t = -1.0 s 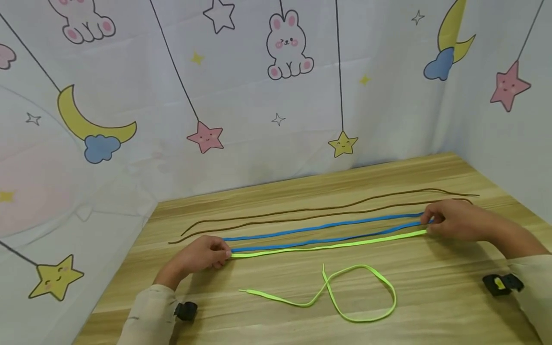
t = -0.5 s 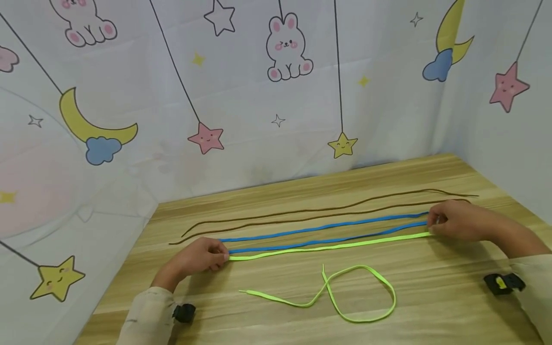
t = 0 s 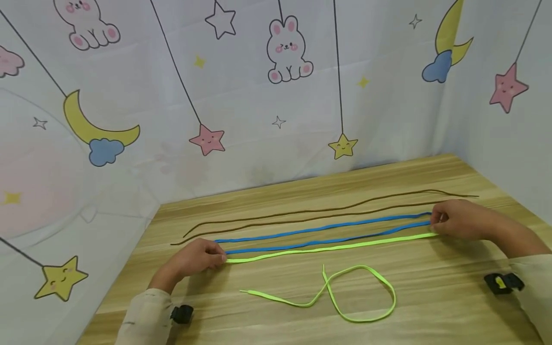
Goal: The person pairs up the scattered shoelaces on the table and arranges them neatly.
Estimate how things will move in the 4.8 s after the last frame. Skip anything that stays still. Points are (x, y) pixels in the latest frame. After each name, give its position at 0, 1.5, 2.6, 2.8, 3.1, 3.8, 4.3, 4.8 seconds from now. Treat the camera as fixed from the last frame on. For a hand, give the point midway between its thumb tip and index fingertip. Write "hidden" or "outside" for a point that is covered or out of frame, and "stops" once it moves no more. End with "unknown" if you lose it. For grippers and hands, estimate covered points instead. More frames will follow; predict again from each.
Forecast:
neon green shoelace: (371, 269) (371, 269) (371, 269) (371, 269) (371, 269) (340, 279) (350, 271) (351, 268)
left hand: (223, 257) (241, 247) (281, 285) (285, 294) (293, 298) (294, 306) (290, 298) (287, 282)
right hand: (422, 227) (394, 222) (358, 251) (353, 258) (348, 267) (344, 299) (352, 313) (356, 305)

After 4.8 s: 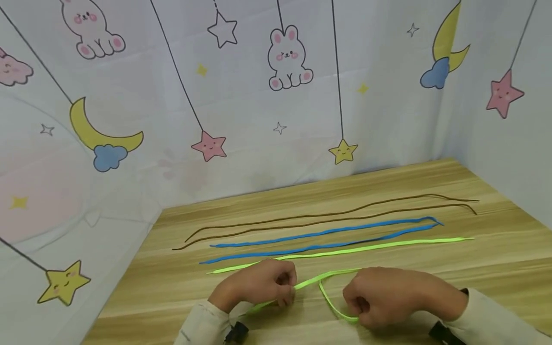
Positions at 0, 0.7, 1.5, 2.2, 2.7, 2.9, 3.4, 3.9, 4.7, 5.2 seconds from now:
neon green shoelace: (349, 271) (326, 271) (331, 272) (328, 253) (323, 253) (320, 252) (320, 249) (326, 251) (320, 274) hidden
left hand: (288, 286) (277, 258) (262, 259) (255, 260) (251, 260) (247, 262) (236, 264) (232, 267) (228, 274) unknown
right hand: (356, 309) (348, 264) (385, 227) (398, 216) (405, 219) (408, 222) (417, 222) (436, 227) (442, 245) unknown

